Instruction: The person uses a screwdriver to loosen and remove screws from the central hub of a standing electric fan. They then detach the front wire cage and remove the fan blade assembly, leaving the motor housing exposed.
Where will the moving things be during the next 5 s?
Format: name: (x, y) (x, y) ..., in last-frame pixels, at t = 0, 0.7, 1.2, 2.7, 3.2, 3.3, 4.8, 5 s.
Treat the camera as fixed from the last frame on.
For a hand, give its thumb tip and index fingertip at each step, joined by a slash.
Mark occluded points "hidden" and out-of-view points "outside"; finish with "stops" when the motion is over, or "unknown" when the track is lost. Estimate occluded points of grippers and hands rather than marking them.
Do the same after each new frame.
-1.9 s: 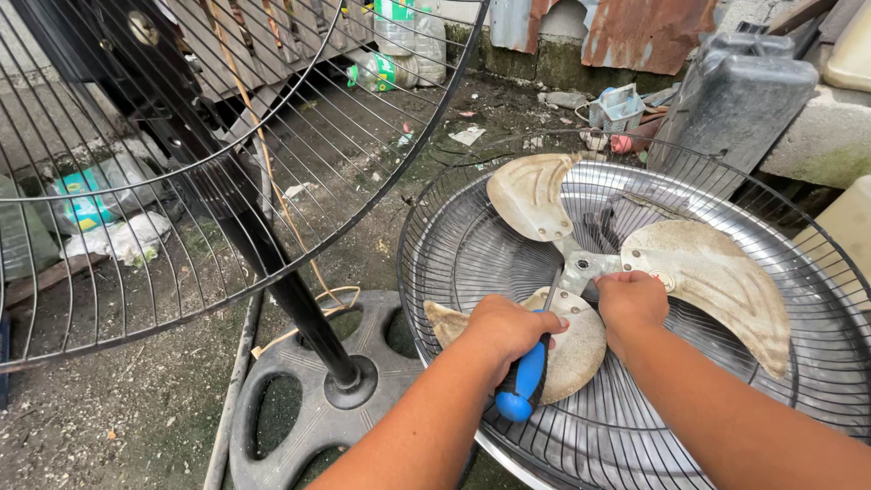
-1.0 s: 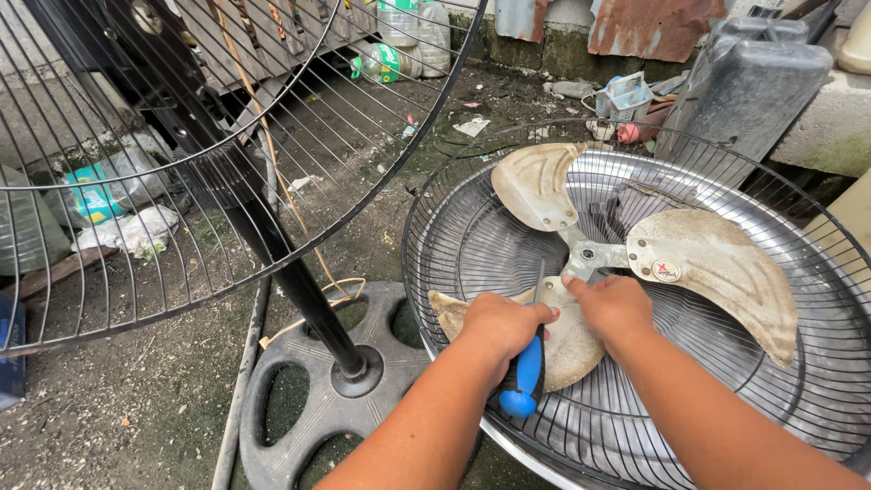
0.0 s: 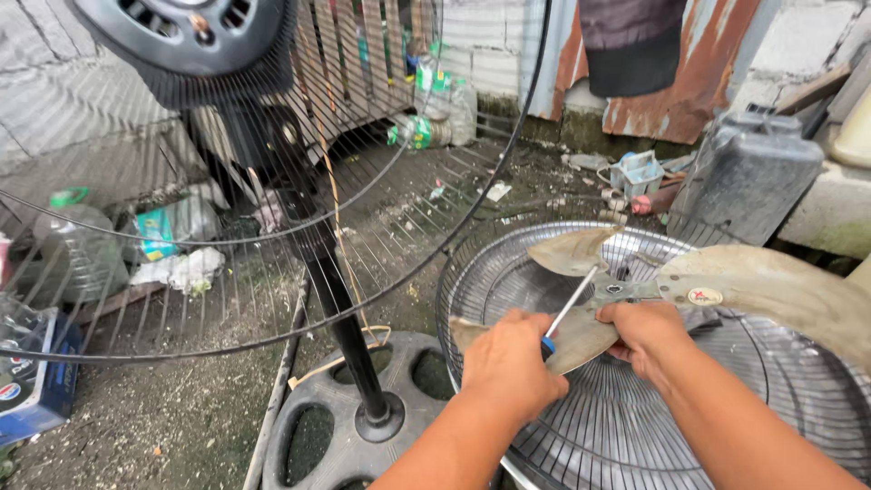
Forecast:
beige three-blade fan propeller: (615, 290) (661, 163) (688, 182) (666, 259) (614, 317) (611, 318) (363, 456) (363, 456)
blue and black screwdriver: (548, 343) (501, 287) (482, 286) (486, 286) (478, 320) (478, 321) (507, 310) (503, 259)
left hand: (563, 385)/(551, 332) (553, 266)/(542, 251) (535, 256)/(523, 243) (509, 290)/(484, 251) (501, 324)/(472, 323) (502, 326)/(473, 325) (513, 272)/(507, 275) (480, 196)/(478, 197)
right hand: (599, 310)/(604, 310) (620, 234)/(613, 222) (635, 228)/(627, 237) (614, 287)/(613, 281) (586, 334)/(585, 330) (585, 336)/(583, 332) (592, 257)/(554, 281) (541, 238)/(506, 252)

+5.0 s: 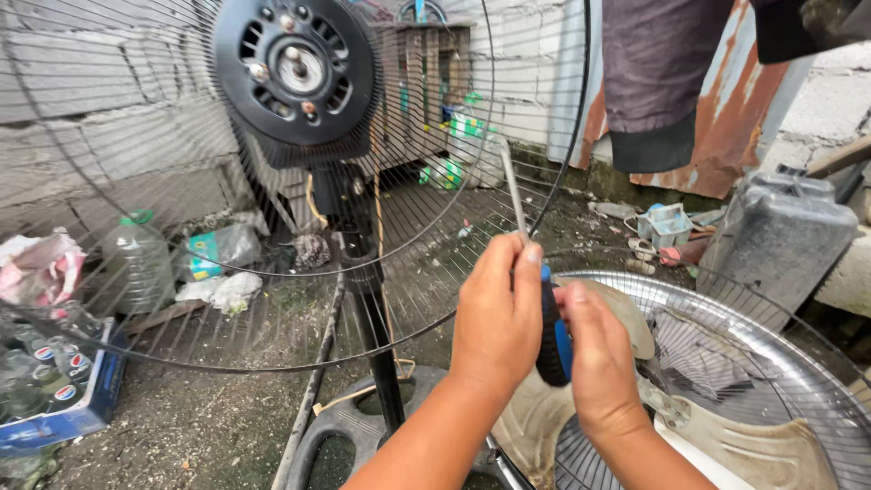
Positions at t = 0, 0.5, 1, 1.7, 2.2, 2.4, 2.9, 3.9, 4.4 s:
blue and black screwdriver: (546, 306) (422, 218) (393, 219) (377, 209) (371, 153) (357, 147) (338, 151) (378, 124) (350, 126)
left hand: (532, 252)/(528, 251) (387, 162)/(402, 185) (376, 158)/(383, 183) (344, 124)/(369, 172) (330, 99)/(345, 154) (316, 92)/(336, 145) (288, 94)/(342, 125) (317, 69)/(333, 102) (296, 80)/(313, 118)
right hand: (581, 290)/(546, 298) (416, 266)/(432, 217) (391, 221)/(379, 214) (388, 168)/(354, 207) (363, 90)/(301, 144) (341, 94)/(300, 141) (303, 91)/(292, 157) (348, 54)/(293, 73) (306, 70)/(288, 102)

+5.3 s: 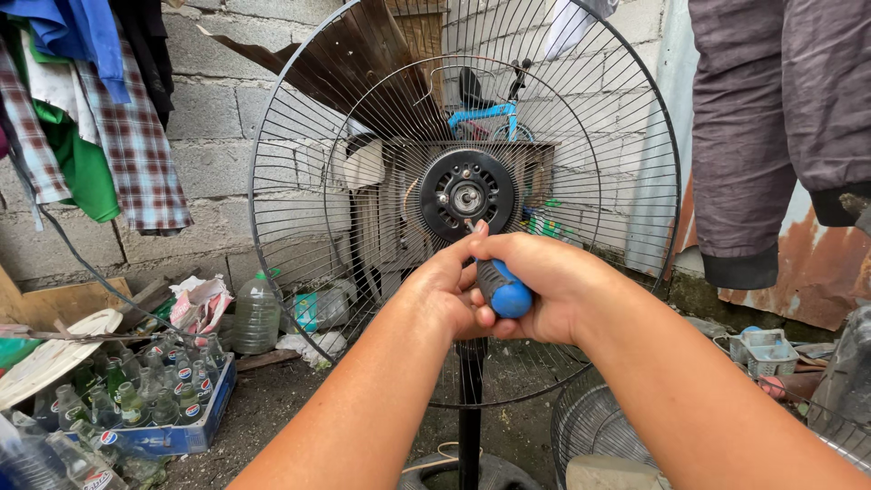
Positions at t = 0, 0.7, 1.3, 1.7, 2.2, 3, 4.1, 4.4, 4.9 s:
blue and black screwdriver: (498, 279) (497, 274) (498, 268) (529, 258) (503, 265) (494, 264) (499, 278) (492, 261) (510, 253)
left hand: (480, 220)/(498, 262) (475, 221)/(470, 260) (471, 225)/(458, 272) (482, 223)/(490, 240) (465, 233)/(470, 264) (463, 231)/(478, 259) (494, 239)/(507, 275) (471, 226)/(493, 257) (471, 224)/(472, 245)
right hand: (477, 244)/(464, 281) (488, 244)/(473, 259) (495, 233)/(472, 256) (515, 228)/(501, 233) (482, 229)/(470, 249) (499, 227)/(466, 254) (485, 263)/(490, 301) (492, 221)/(477, 251) (499, 218)/(479, 234)

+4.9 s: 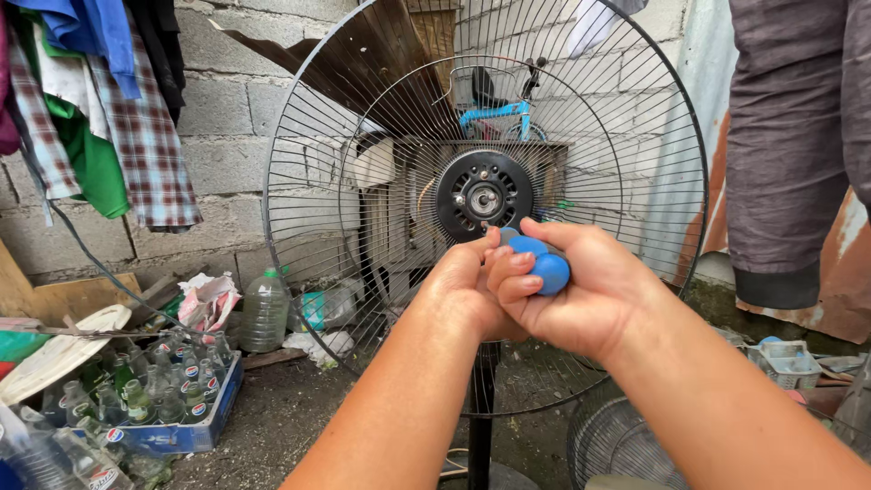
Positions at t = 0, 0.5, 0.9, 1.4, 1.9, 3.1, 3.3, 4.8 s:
blue and black screwdriver: (531, 259) (520, 293) (512, 257) (498, 257) (500, 267) (503, 261) (515, 262) (507, 285)
left hand: (488, 226)/(490, 248) (504, 231)/(503, 274) (483, 228)/(484, 238) (479, 227)/(489, 264) (493, 214)/(489, 267) (479, 231)/(505, 248) (481, 241)/(513, 260) (504, 223)/(500, 254)
right hand: (522, 222)/(501, 239) (491, 273)/(519, 315) (535, 249)/(486, 243) (497, 200)/(483, 249) (521, 232)/(485, 265) (528, 233)/(485, 258) (529, 218)/(503, 265) (490, 249)/(518, 295)

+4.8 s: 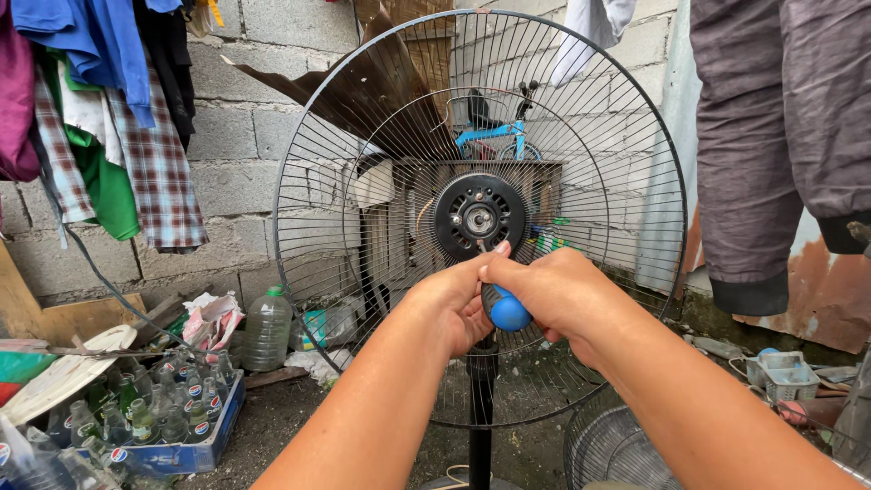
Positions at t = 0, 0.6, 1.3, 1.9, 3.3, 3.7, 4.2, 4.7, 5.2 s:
blue and black screwdriver: (502, 299) (508, 286) (516, 301) (518, 297) (513, 300) (518, 302) (524, 317) (542, 329) (525, 340)
left hand: (499, 242)/(496, 271) (489, 253)/(510, 273) (498, 270)/(525, 283) (495, 264)/(514, 280) (515, 252)/(514, 274) (519, 255)/(514, 278) (521, 268)/(522, 292) (528, 283)/(525, 300) (510, 289)/(511, 310)
right hand: (485, 266)/(513, 309) (517, 251)/(502, 282) (529, 281)/(516, 303) (544, 270)/(508, 313) unknown

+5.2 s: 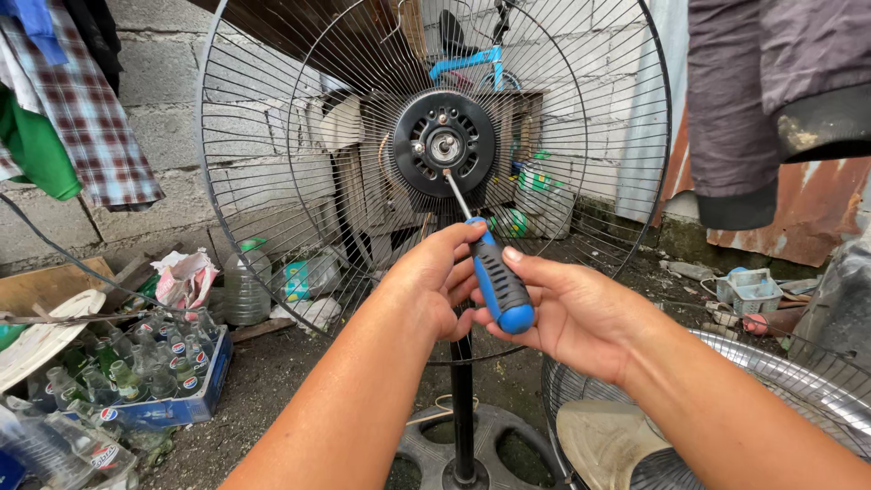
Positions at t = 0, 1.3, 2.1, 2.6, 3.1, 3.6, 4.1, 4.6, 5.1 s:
blue and black screwdriver: (495, 276) (468, 235) (472, 211) (482, 216) (475, 228) (463, 242) (459, 246) stops
left hand: (478, 223)/(481, 246) (450, 189)/(474, 222) (457, 161)/(474, 215) (446, 182)/(473, 219) (444, 188)/(471, 218) (450, 182)/(460, 219) (442, 199)/(468, 205) (452, 185)/(464, 191) (448, 195)/(460, 199)
right hand: (510, 248)/(481, 273) (498, 219)/(457, 252) (499, 165)/(453, 223) (488, 150)/(459, 226) (484, 186)/(450, 218) (496, 194)/(456, 240) (470, 177)/(446, 184) stops

